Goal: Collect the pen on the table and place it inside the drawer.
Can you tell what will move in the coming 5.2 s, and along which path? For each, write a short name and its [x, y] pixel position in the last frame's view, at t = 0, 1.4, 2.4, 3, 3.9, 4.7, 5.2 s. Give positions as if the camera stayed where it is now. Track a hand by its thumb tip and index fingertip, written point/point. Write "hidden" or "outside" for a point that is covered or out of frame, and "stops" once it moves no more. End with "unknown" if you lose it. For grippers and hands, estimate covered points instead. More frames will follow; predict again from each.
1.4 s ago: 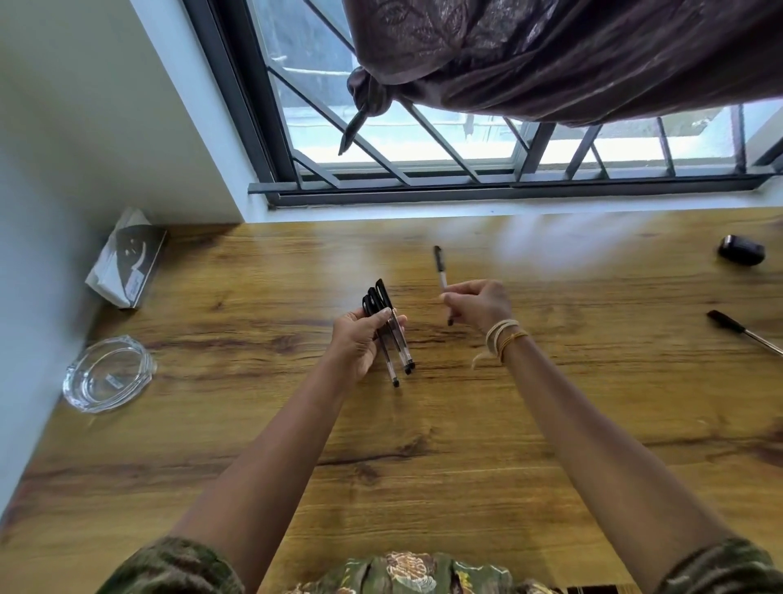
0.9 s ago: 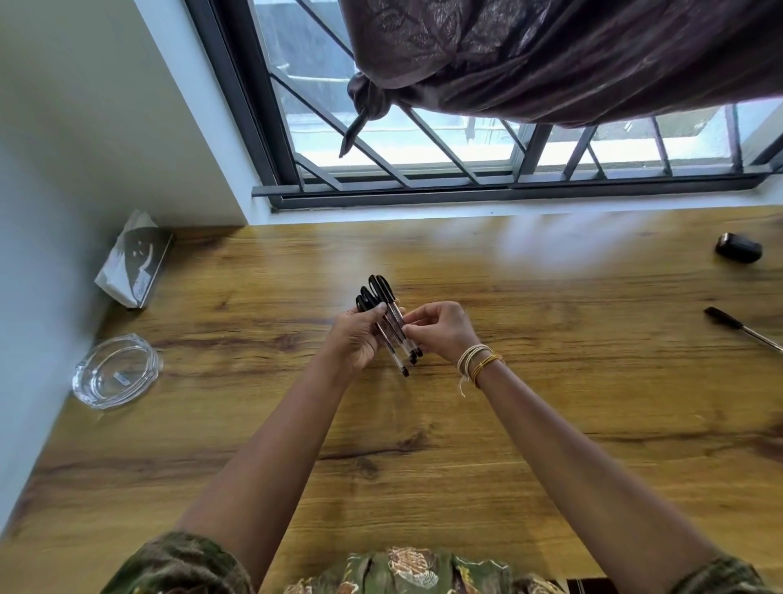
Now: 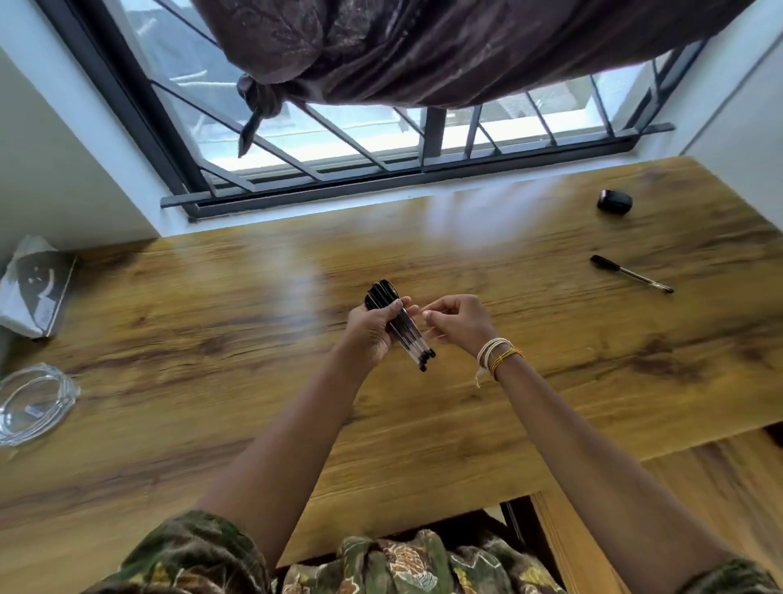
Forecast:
bunch of black pens: [400, 323] [474, 313] [461, 368] [596, 485] outside outside outside
black-capped pen: [631, 273] [531, 295] [474, 361] hidden hidden hidden hidden
left hand: [407, 309]/[408, 305] [476, 302]/[475, 300] [469, 350]/[469, 345] [608, 456]/[599, 441] [637, 525]/[654, 529] [648, 556]/[646, 537] [637, 545]/[637, 525]
right hand: [431, 315]/[429, 316] [529, 294]/[525, 286] [478, 353]/[476, 350] [608, 489]/[579, 501] outside outside [688, 563]/[670, 543]

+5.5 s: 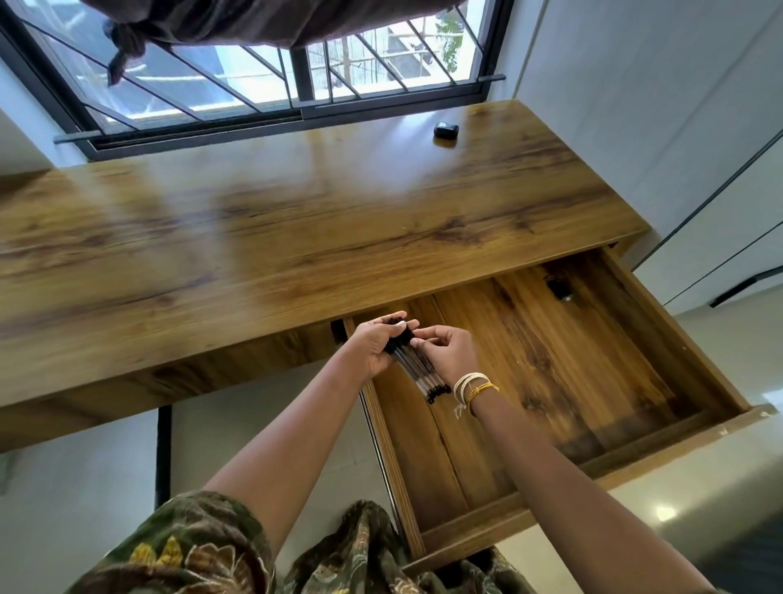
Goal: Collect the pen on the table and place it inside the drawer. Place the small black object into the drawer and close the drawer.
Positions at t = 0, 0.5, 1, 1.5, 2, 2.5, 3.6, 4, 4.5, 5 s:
bunch of black pens: [416, 364] [401, 371] [398, 358] [394, 352] [390, 350] [388, 353] [387, 365] stops
left hand: [403, 330]/[408, 319] [395, 338]/[400, 326] [384, 342]/[372, 326] [378, 333]/[373, 308] [358, 330]/[360, 320] [357, 351]/[358, 327] [284, 301]/[297, 289] [240, 269]/[251, 260] [264, 218]/[271, 212] [327, 169]/[317, 158]
right hand: [412, 341]/[413, 337] [395, 380]/[390, 383] [399, 373]/[390, 371] [394, 371]/[388, 366] [399, 375]/[391, 372] [395, 383]/[399, 379] [363, 294]/[365, 293] [313, 265]/[310, 264] [326, 208]/[323, 209] [386, 149]/[387, 146]

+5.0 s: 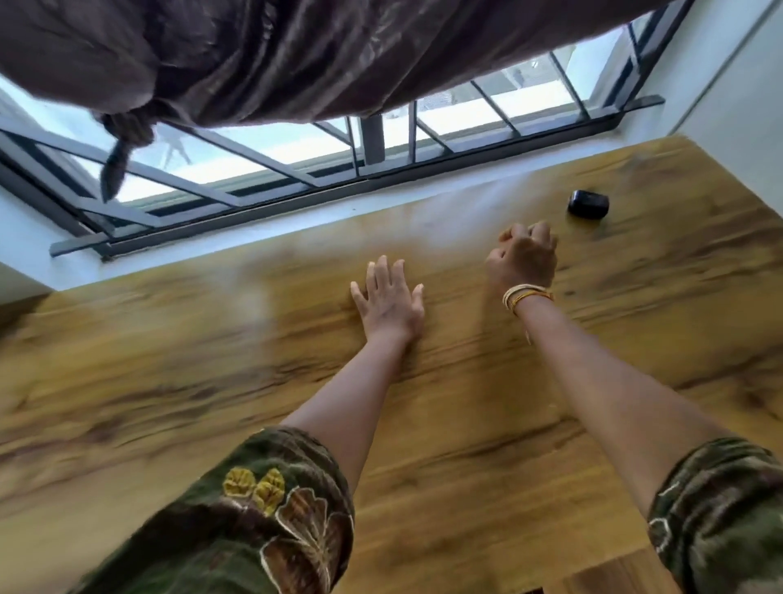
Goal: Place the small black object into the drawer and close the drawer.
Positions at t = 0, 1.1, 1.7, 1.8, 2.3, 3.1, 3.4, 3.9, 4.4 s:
small black case: [587, 205] [509, 230] [480, 367] [486, 416] outside outside stops
wooden drawer: [624, 576] [624, 576] [624, 576] [624, 576] [624, 576] [624, 576] [624, 576] [624, 576] [723, 584]
left hand: [417, 286]/[400, 263] [419, 283]/[404, 265] [397, 431]/[397, 407] [401, 471]/[401, 442] outside/[448, 570] outside outside outside outside
right hand: [509, 256]/[506, 244] [486, 241]/[516, 226] [457, 385]/[477, 350] [460, 425]/[476, 385] [570, 580]/[561, 557] outside outside outside outside

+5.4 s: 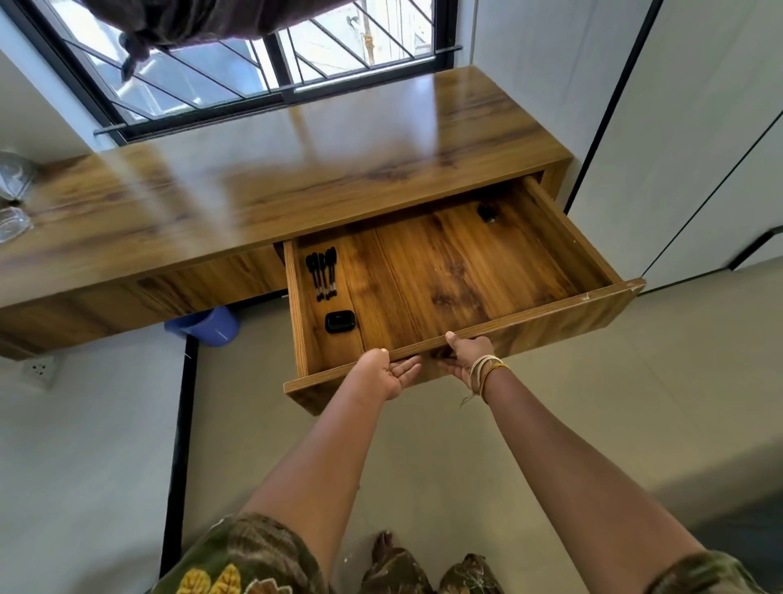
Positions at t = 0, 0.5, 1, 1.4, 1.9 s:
wooden drawer: [447, 276] [434, 257] [426, 247] [436, 242] [437, 241]
left hand: [387, 353]/[401, 362] [370, 288]/[379, 301] [363, 240]/[364, 246] [355, 210]/[356, 222] [342, 215]/[348, 235]
right hand: [443, 337]/[448, 342] [420, 278]/[425, 284] [399, 226]/[407, 233] [405, 188]/[410, 204] [408, 191]/[418, 210]

